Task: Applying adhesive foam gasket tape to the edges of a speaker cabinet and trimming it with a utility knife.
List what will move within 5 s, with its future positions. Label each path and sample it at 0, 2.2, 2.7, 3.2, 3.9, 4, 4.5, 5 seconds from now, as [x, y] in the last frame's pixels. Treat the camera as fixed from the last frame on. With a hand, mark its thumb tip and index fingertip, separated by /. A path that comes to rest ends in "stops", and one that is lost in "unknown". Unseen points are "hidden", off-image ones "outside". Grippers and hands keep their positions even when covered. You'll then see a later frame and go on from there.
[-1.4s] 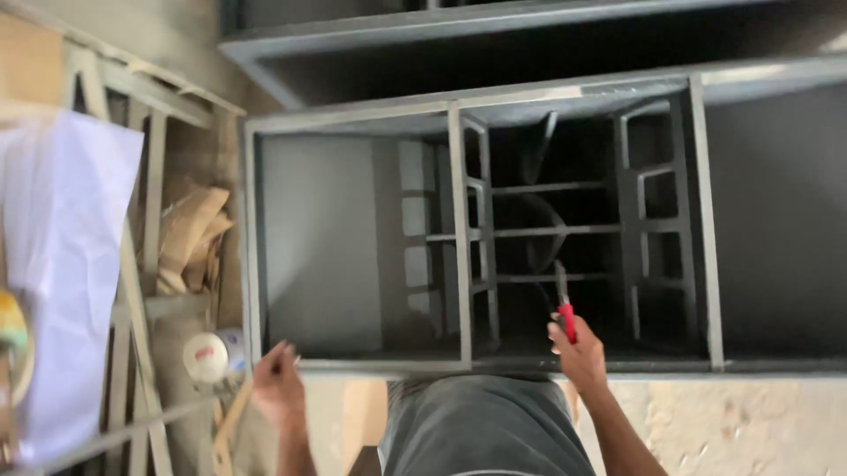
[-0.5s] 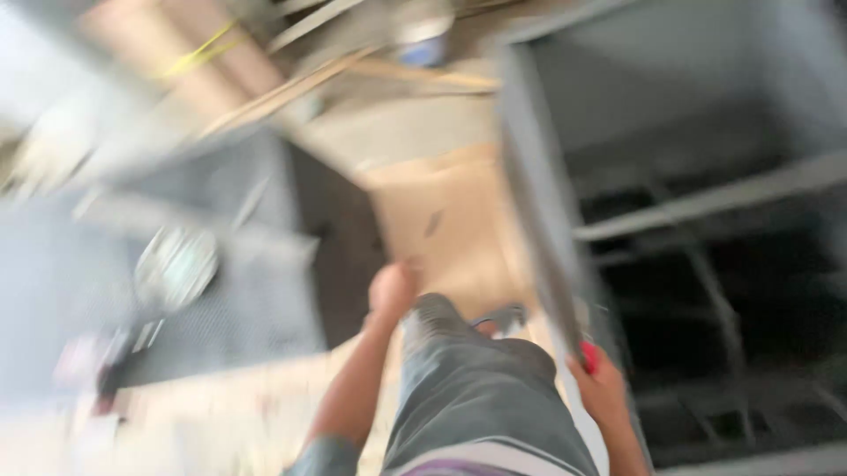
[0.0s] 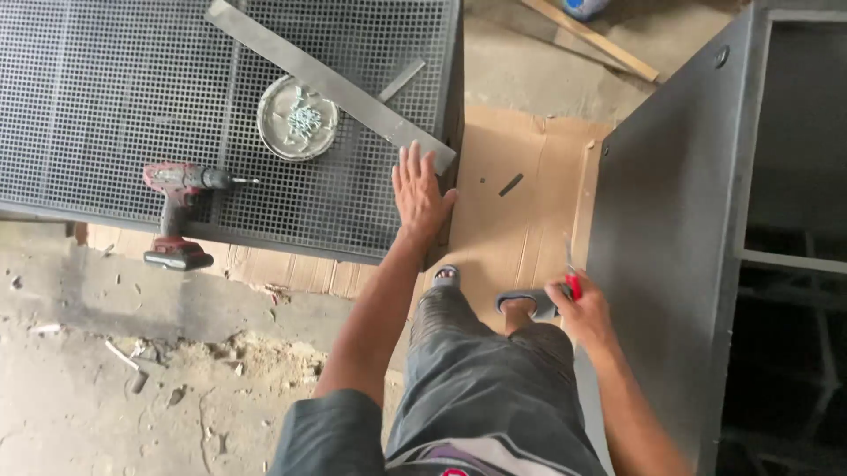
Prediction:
red utility knife: [573, 280] hidden hidden outside outside outside outside [654, 446]
long narrow gray foam strip: hidden hidden hidden outside outside outside outside [641, 386]
wide gray foam strip: [331, 86] hidden hidden hidden hidden hidden hidden [347, 154]

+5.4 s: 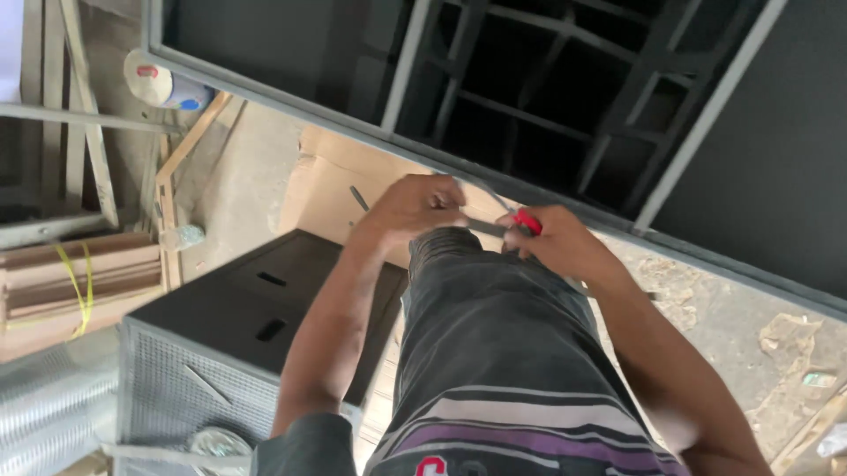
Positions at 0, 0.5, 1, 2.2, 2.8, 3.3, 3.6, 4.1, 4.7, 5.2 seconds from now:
red utility knife: [523, 218] [529, 186] [530, 163] [521, 166] [523, 170] [515, 175] [511, 179] [518, 175] [517, 169] [515, 164]
long narrow gray foam strip: [486, 227] [487, 186] [490, 169] [494, 171] [493, 174] [489, 177] [482, 184] [487, 180] stops
left hand: [461, 222]/[464, 212] [449, 172]/[456, 163] [454, 149]/[465, 145] [463, 157]/[472, 157] [463, 161]/[472, 157] [463, 169]/[465, 165] [458, 167]/[456, 169] [460, 164]/[465, 167] stops
right hand: [503, 244]/[508, 244] [522, 213]/[522, 201] [520, 186]/[519, 177] [522, 185]/[517, 172] [521, 186]/[517, 172] [510, 189]/[508, 186] [507, 198]/[508, 192] stops

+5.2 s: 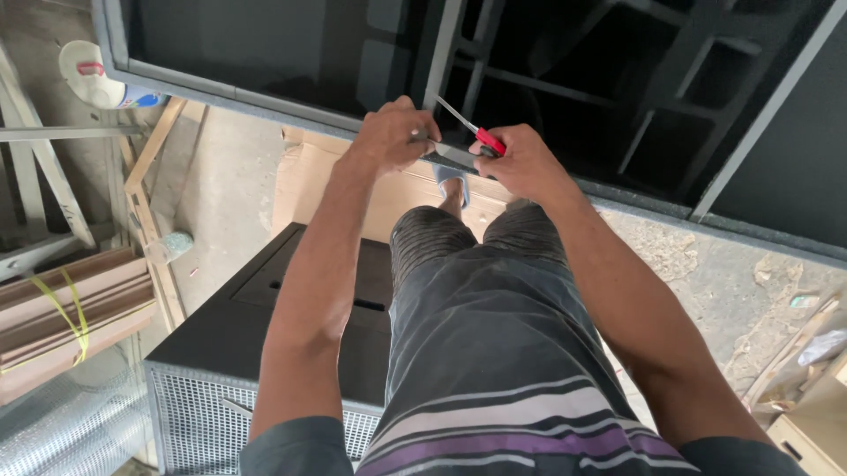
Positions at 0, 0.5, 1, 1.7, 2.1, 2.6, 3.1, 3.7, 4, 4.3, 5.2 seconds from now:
red utility knife: [486, 138] [465, 128] [474, 116] [464, 118] [465, 121] [462, 123] [459, 119] [604, 162] [677, 178] [715, 183] [729, 189]
long narrow gray foam strip: [455, 155] [444, 145] [449, 142] [445, 144] [447, 145] [445, 146] [447, 143] [525, 171] [560, 175] [578, 180] [595, 181]
left hand: [432, 145]/[433, 141] [418, 134]/[436, 126] [424, 134]/[440, 129] [424, 136]/[441, 132] [429, 143]/[441, 133] [425, 136]/[442, 133] [431, 146]/[436, 134] stops
right hand: [477, 173]/[478, 167] [461, 155]/[463, 151] [463, 144]/[471, 148] [455, 145]/[468, 147] [457, 147]/[474, 151] [455, 150]/[471, 151] [453, 147]/[472, 146] [584, 195]/[590, 188] [658, 211]/[663, 204] [693, 216]/[705, 213] [712, 214]/[718, 209]

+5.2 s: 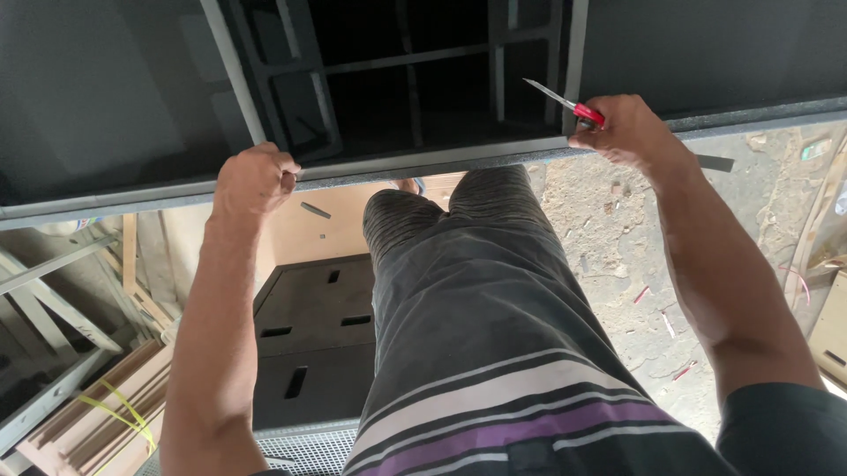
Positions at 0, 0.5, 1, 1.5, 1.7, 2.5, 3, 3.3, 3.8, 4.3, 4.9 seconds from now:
red utility knife: [585, 114] [586, 109] [586, 110] [572, 112] [567, 109] [537, 113] [551, 118] [640, 211] [587, 201] stops
long narrow gray foam strip: [450, 155] [453, 153] [464, 152] [481, 152] [488, 149] [519, 146] [528, 150] [565, 141] [616, 153] [616, 148] [623, 146]
left hand: [289, 175]/[288, 177] [302, 180]/[304, 175] [358, 167]/[358, 167] [435, 159]/[435, 158] [461, 155]/[461, 153] [508, 146]/[507, 145] [501, 154]/[487, 149] [531, 139]/[553, 116] [584, 157]/[602, 141] [577, 163]/[591, 140] [583, 157]/[596, 143]
right hand: [578, 145]/[583, 138] [580, 143]/[585, 135] [582, 146]/[585, 135] [569, 150]/[571, 136] [563, 149]/[566, 136] [537, 152]/[541, 137] [561, 144]/[566, 122] [602, 211]/[629, 198] [578, 218]/[598, 196] [576, 212]/[591, 192] [575, 217]/[590, 196]

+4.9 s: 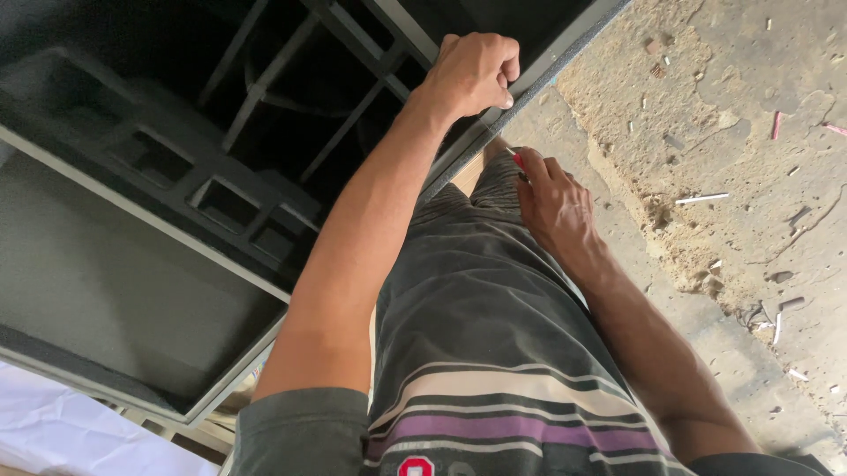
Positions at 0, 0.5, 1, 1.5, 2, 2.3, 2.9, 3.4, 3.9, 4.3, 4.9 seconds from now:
red utility knife: [516, 159] [518, 157] [519, 164] [520, 168] [518, 150] [535, 157] [564, 168] [564, 104] outside [303, 274] [428, 310]
long narrow gray foam strip: [540, 66] [563, 77] [575, 62] [576, 62] [582, 59] [578, 62] [481, 29] [548, 96] [361, 89] [335, 308] [454, 345]
left hand: [506, 105]/[509, 84] [514, 102]/[511, 88] [512, 98]/[508, 87] [507, 96]/[507, 88] [511, 97]/[509, 89] [507, 99]/[507, 92] [491, 92]/[481, 85] [490, 169]/[486, 143] [328, 187]/[301, 167] [381, 340]/[383, 321] [481, 384]/[477, 385]
right hand: [523, 181]/[521, 153] [523, 177]/[521, 154] [522, 183]/[521, 161] [525, 187]/[526, 165] [522, 166]/[533, 177] [511, 163]/[525, 175] [544, 188]/[565, 176] [512, 142]/[530, 107] [380, 12]/outside [325, 298]/[320, 295] [434, 314]/[434, 306]

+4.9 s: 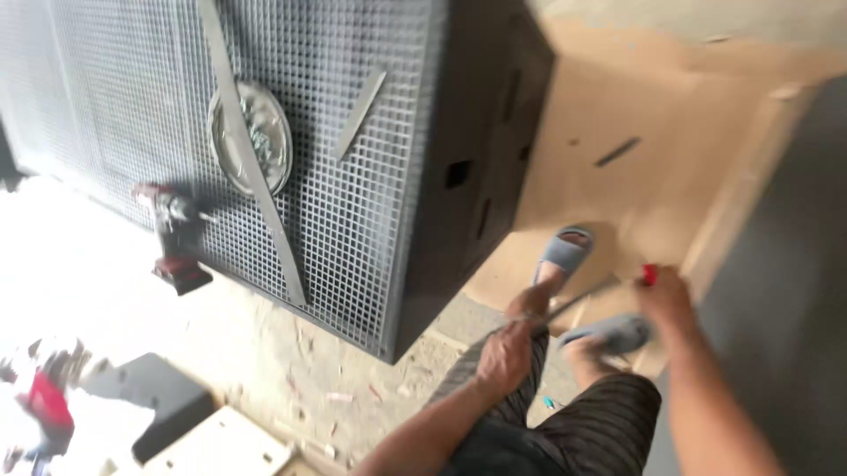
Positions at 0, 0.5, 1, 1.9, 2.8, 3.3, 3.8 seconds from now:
red utility knife: [648, 275] [616, 66] outside outside outside outside outside
long narrow gray foam strip: [580, 299] [590, 253] [411, 176] hidden hidden hidden hidden
short gray foam strip: [360, 116] [360, 116] outside hidden hidden outside outside
left hand: [516, 336]/[517, 320] [544, 293]/[540, 271] [384, 225]/[380, 209] unknown
right hand: [635, 283]/[643, 283] [566, 40]/[570, 16] outside outside outside outside outside

